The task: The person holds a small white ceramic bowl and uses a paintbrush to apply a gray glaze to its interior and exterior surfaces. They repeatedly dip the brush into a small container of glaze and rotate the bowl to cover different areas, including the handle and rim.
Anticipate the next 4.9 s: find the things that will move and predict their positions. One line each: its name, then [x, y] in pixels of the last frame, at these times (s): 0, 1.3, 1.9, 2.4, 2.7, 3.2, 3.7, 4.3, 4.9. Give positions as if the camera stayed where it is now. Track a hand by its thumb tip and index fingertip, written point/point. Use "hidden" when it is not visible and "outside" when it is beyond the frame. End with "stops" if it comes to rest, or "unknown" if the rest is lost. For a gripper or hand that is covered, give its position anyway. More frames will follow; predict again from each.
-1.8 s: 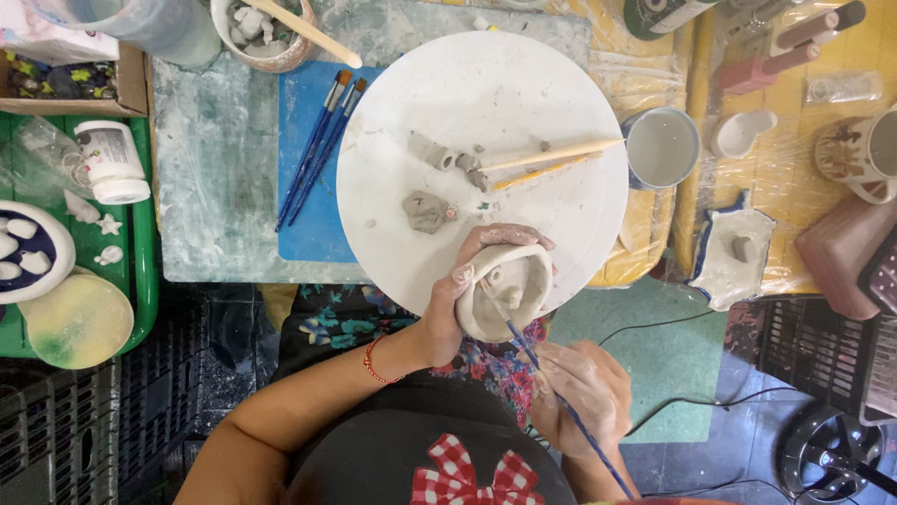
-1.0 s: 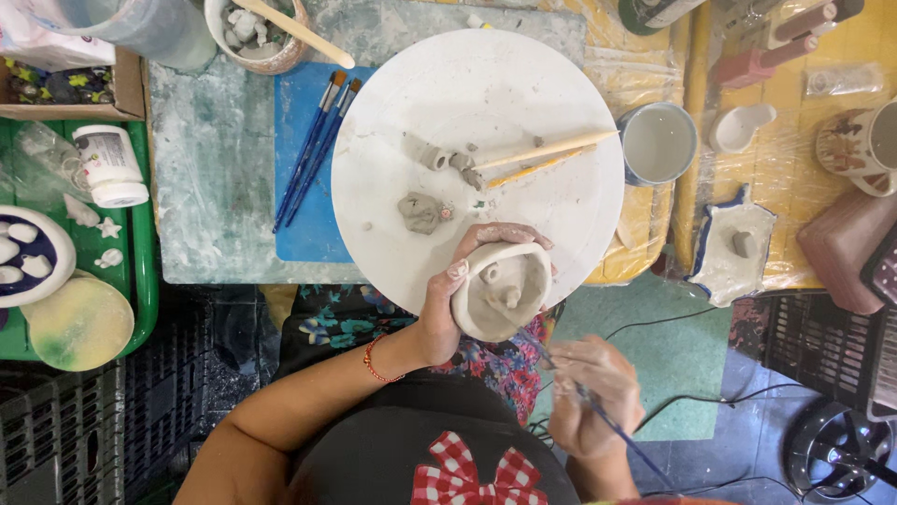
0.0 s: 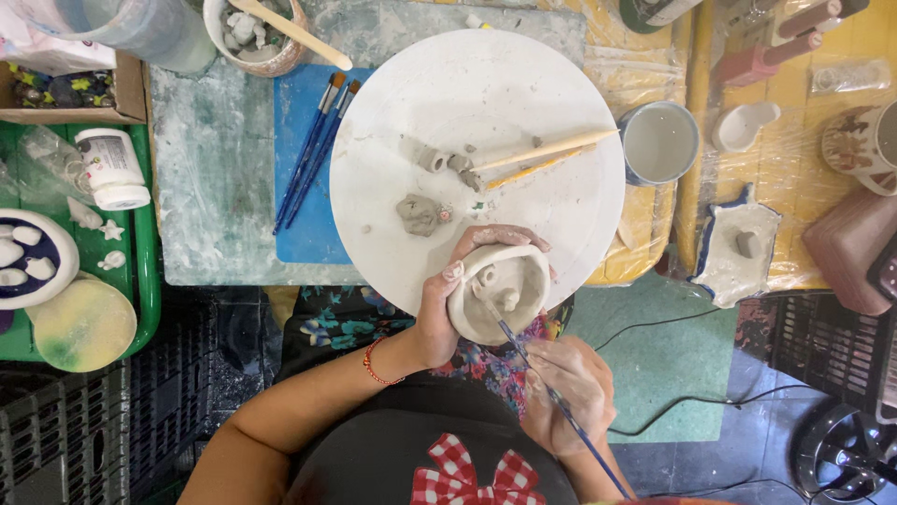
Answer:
small white clay bowl: [499, 293] [457, 287] [460, 290] [477, 293] [477, 295] [475, 294] [479, 294] stops
blue-handled paintbrush: [552, 393] [658, 342] [751, 311] [770, 321] [557, 372] [529, 387] [553, 400] [553, 401] [551, 391]
left hand: [458, 263]/[521, 247] [386, 258]/[465, 234] [386, 261]/[466, 235] [416, 265]/[493, 248] [425, 271]/[498, 249] [421, 270]/[493, 248] [426, 270]/[496, 250] [435, 271]/[501, 254] [436, 268]/[508, 261]
right hand: [535, 366]/[551, 365] [652, 331]/[655, 325] [744, 296]/[758, 300] [751, 284]/[759, 287] [573, 386]/[563, 373] [517, 373]/[520, 373] [529, 388]/[531, 378] [531, 391]/[534, 382] [527, 385]/[544, 385]

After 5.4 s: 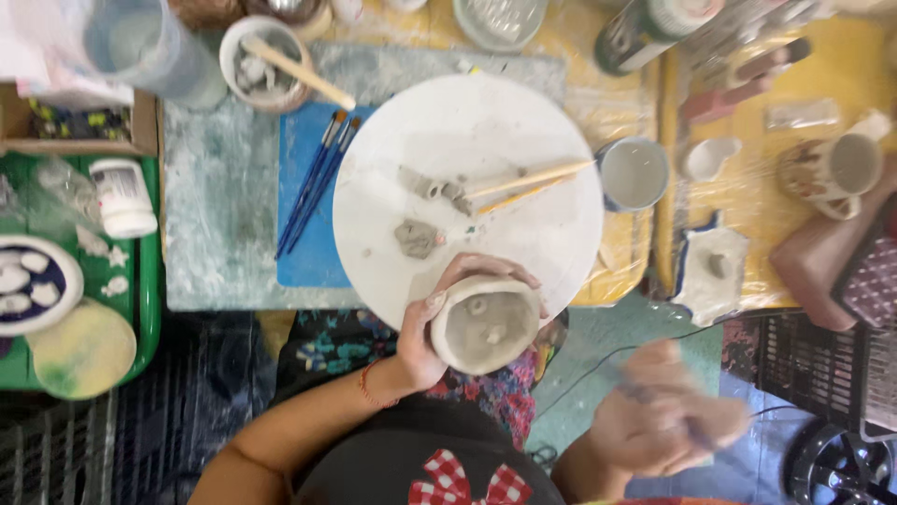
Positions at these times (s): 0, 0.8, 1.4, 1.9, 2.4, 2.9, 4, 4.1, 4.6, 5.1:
small white clay bowl: [485, 324] [474, 279] [512, 244] [512, 177] [474, 55] outside hidden hidden hidden outside
blue-handled paintbrush: [659, 404] [705, 354] [668, 306] [541, 279] [571, 254] [561, 166] [605, 66] [587, 129] [801, 95] [711, 170]
left hand: [439, 293]/[505, 279] [403, 229]/[498, 204] [390, 152]/[560, 141] [328, 85]/[561, 28] outside unknown
right hand: [684, 421]/[674, 400] [735, 375]/[711, 360] [683, 306]/[667, 305] [551, 305]/[558, 290] [590, 253]/[571, 258] [578, 201]/[592, 185] [631, 91]/[602, 101] [578, 115]/[601, 116] outside/[829, 108] [681, 169]/[693, 168]

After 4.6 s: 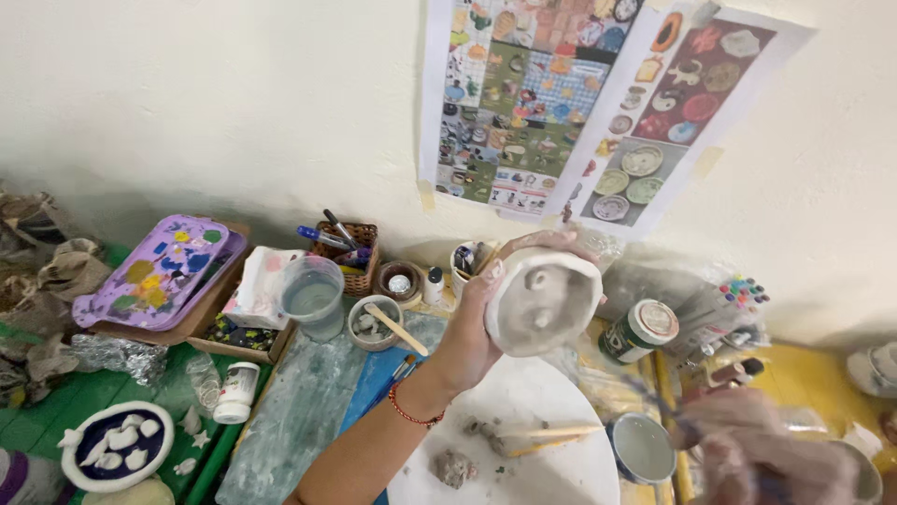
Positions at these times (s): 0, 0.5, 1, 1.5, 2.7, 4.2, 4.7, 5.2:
small white clay bowl: [542, 302] [536, 299] [517, 314] [533, 320] [553, 327] [516, 311] [523, 294] [511, 303]
blue-handled paintbrush: [673, 417] [702, 466] [790, 452] [697, 363] [659, 417] [802, 464] [730, 437] [598, 391]
left hand: [498, 257]/[567, 241] [503, 249]/[559, 227] [463, 264]/[554, 244] [480, 266]/[563, 265] [509, 284]/[573, 269] [466, 272]/[548, 258] [466, 265]/[536, 237] [483, 295]/[524, 241]
right hand: [710, 421]/[694, 425] [677, 463]/[688, 463] [788, 441]/[791, 427] [688, 350]/[701, 345] [677, 400]/[648, 403] [768, 405]/[780, 409] [712, 432]/[722, 436] [593, 378]/[606, 378]

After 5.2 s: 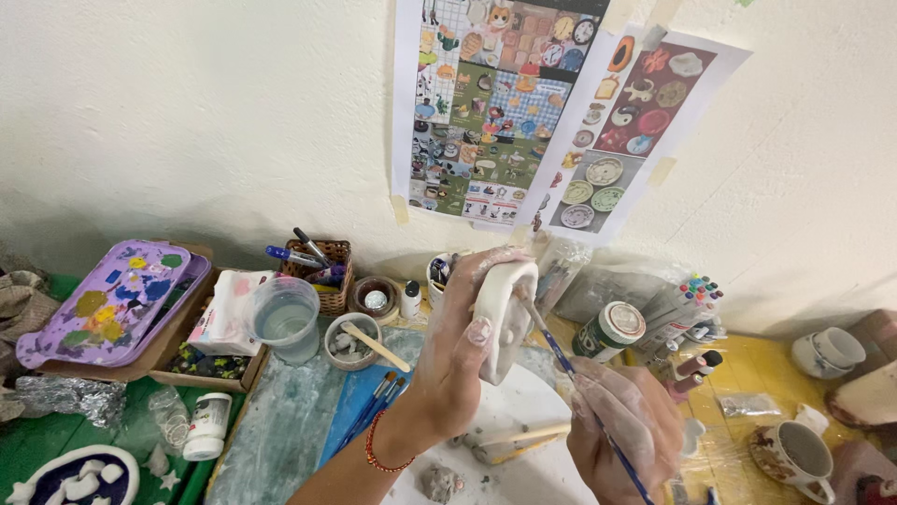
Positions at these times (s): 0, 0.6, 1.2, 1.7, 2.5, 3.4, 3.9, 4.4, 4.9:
small white clay bowl: [506, 320] [508, 322] [514, 330] [510, 336] [511, 327] [530, 343] [529, 343] [524, 342] [521, 342]
blue-handled paintbrush: [586, 398] [584, 406] [589, 415] [584, 419] [688, 449] [623, 457] [595, 435] [607, 438] [630, 425]
left hand: [481, 314]/[513, 259] [491, 326]/[516, 259] [501, 345]/[523, 268] [499, 352]/[523, 275] [491, 324]/[525, 271] [507, 322]/[546, 284] [516, 331]/[549, 289] [508, 328]/[542, 285] [503, 326]/[539, 286]
right hand: [581, 386]/[593, 386] [577, 387]/[589, 386] [570, 394]/[594, 386] [561, 403]/[583, 391] [714, 447]/[677, 431] [629, 472]/[643, 464] [591, 418]/[598, 420] [600, 416]/[605, 416] [610, 396]/[624, 391]

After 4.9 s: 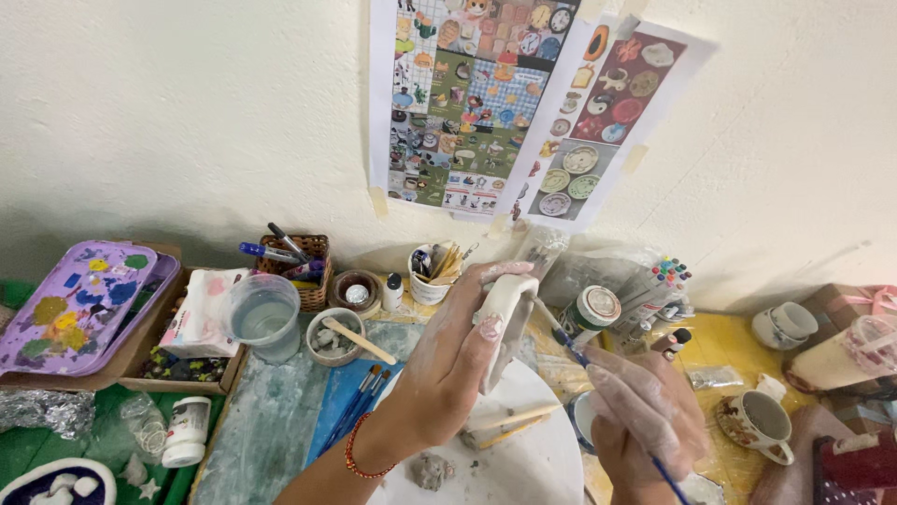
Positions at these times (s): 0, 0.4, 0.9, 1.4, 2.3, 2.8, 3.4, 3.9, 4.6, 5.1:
small white clay bowl: [507, 330] [504, 330] [508, 331] [503, 326] [503, 328] [516, 326] [524, 346] [519, 350] [517, 347] [521, 353]
blue-handled paintbrush: [614, 404] [582, 398] [585, 402] [577, 404] [580, 431] [652, 441] [605, 450] [585, 442] [583, 451] [652, 442]
left hand: [490, 315]/[523, 273] [486, 311]/[517, 271] [499, 317]/[525, 272] [495, 310]/[518, 268] [495, 315]/[519, 273] [502, 317]/[530, 278] [509, 318]/[536, 291] [509, 323]/[531, 291] [505, 325]/[532, 291] [512, 337]/[537, 289]
right hand: [593, 377]/[608, 371] [558, 390]/[575, 378] [565, 376]/[575, 368] [552, 381]/[564, 371] [557, 401]/[573, 397] [635, 433]/[641, 433] [614, 448]/[625, 445] [573, 414]/[580, 411] [574, 415]/[576, 414] [617, 401]/[621, 393]

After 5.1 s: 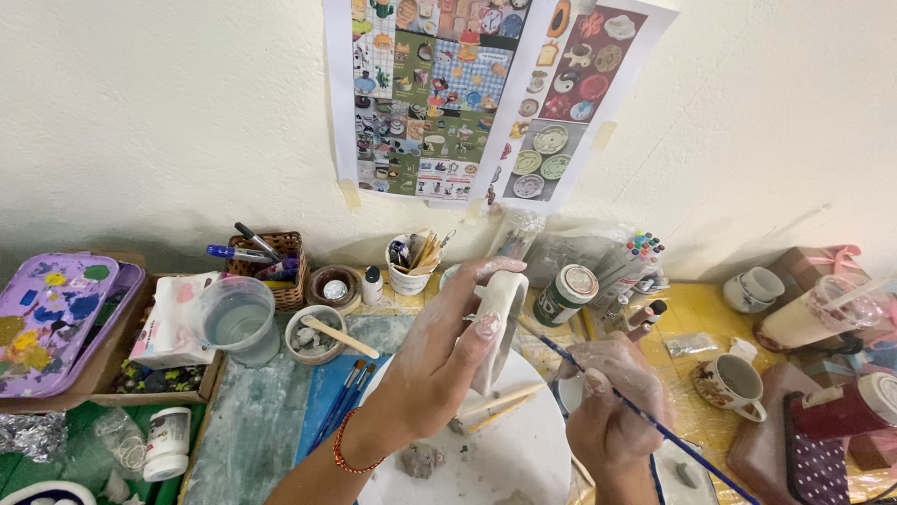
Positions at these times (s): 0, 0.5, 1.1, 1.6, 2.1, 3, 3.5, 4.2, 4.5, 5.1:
small white clay bowl: [499, 331] [496, 328] [493, 326] [495, 321] [491, 327] [489, 328] [487, 308] [494, 334] [485, 323] [481, 331]
blue-handled paintbrush: [632, 405] [599, 396] [589, 399] [584, 417] [596, 391] [578, 404] [647, 402] [581, 425] [574, 411] [555, 410]
left hand: [489, 315]/[512, 266] [494, 311]/[513, 267] [482, 306]/[507, 266] [480, 298]/[512, 257] [471, 313]/[511, 259] [436, 310]/[506, 259] [433, 269]/[515, 244] [434, 307]/[512, 271] [426, 302]/[501, 264] [424, 304]/[499, 269]
right hand: [596, 369]/[600, 361] [565, 359]/[582, 354] [556, 361]/[570, 354] [557, 383]/[570, 376] [585, 398]/[596, 368] [572, 409]/[587, 396] [630, 394]/[637, 398] [587, 440]/[589, 423] [580, 428]/[595, 417] [559, 417]/[570, 407]

